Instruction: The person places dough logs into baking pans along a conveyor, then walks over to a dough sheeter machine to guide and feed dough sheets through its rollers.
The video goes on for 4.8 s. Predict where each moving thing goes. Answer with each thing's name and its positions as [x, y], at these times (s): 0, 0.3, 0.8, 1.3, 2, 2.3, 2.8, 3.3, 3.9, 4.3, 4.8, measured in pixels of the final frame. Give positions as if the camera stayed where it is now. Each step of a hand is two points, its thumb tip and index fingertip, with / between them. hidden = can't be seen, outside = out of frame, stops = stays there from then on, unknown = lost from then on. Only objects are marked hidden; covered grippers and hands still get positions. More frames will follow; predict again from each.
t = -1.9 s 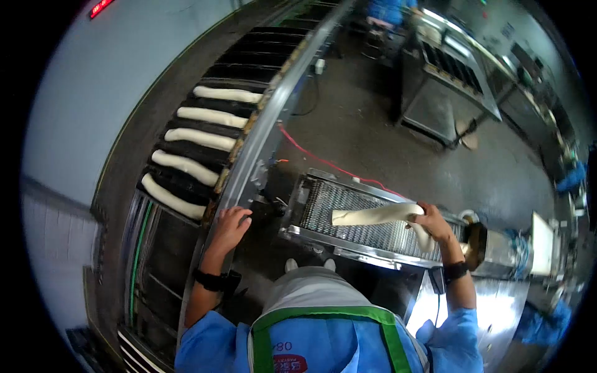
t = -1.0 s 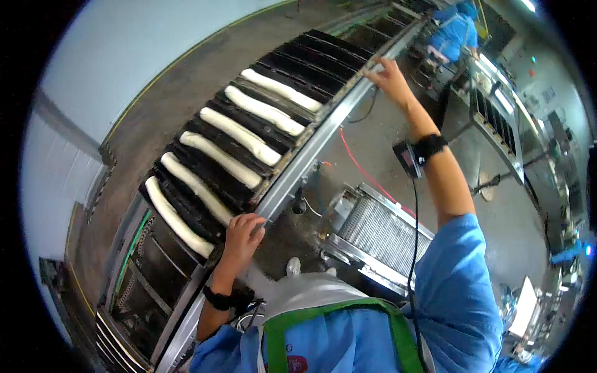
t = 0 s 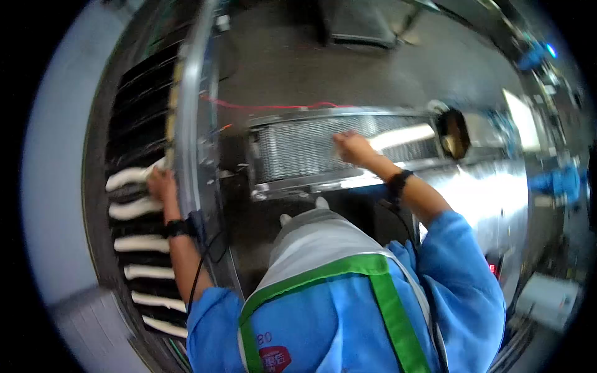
long white dough log: [135, 174] [135, 193] [145, 173] stops
long white dough log: [399, 137] [324, 94] [145, 156] [153, 148] stops
long white dough log: hidden hidden hidden [416, 133] [247, 72] [160, 96] [158, 120] stops
black multi-slot baking pan: [145, 117] [147, 131] [148, 135] [155, 124] [158, 120] [157, 125] [160, 116] [154, 120] [155, 124] [156, 119] [159, 113]
left hand: [167, 168]/[156, 166] [170, 175]/[159, 175] [171, 181]/[161, 182] [173, 163]/[163, 161] [177, 154]/[167, 148] [178, 157]/[168, 152] [180, 154]/[170, 147] [168, 156]/[161, 151] [164, 163]/[157, 162] [162, 161]/[154, 162] [161, 154]/[153, 156]
right hand: [344, 154]/[335, 140] [327, 68]/[319, 40] [158, 137]/[155, 118] [390, 139]/[392, 128] [310, 25]/[312, 15] [178, 69]/[180, 54] [330, 125]/[325, 109] [384, 151]/[385, 139] [381, 151]/[386, 140] [387, 151]/[405, 149] unknown

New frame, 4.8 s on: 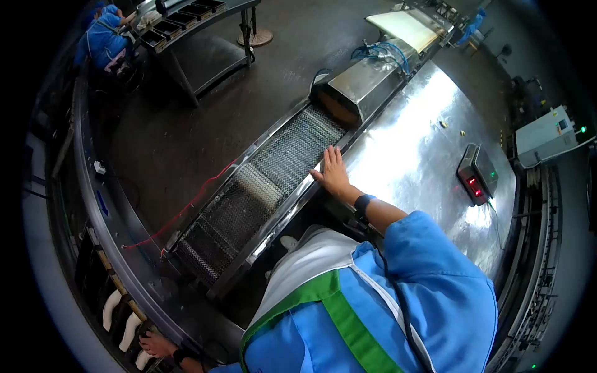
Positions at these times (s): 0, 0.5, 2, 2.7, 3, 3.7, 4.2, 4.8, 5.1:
black multi-slot baking pan: [110, 307] [122, 319] hidden hidden hidden hidden hidden hidden hidden
left hand: [145, 335]/[141, 341] [202, 256]/[193, 246] [237, 240]/[230, 226] [263, 229]/[252, 212] [265, 234]/[253, 217] [261, 234]/[252, 217] [263, 236]/[254, 219] [259, 232]/[247, 219] [256, 228]/[243, 216]

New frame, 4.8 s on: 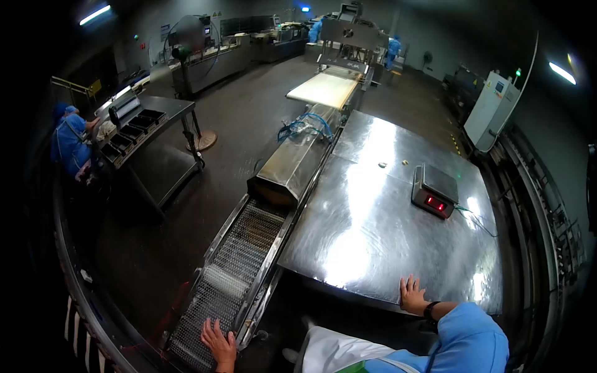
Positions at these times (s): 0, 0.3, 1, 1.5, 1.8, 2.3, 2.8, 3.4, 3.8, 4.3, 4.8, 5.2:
left hand: [229, 333]/[216, 324] [225, 330]/[211, 322] [225, 330]/[211, 322] [222, 330]/[207, 325] [222, 330]/[207, 323] [219, 332]/[205, 328] [218, 330]/[204, 326] stops
right hand: [402, 301]/[404, 280] [402, 303]/[404, 281] [400, 303]/[402, 279] [389, 303]/[389, 277] [339, 292]/[330, 261] [355, 258]/[346, 227] [359, 269]/[348, 236] [360, 267]/[344, 238] [360, 273]/[345, 240] stops

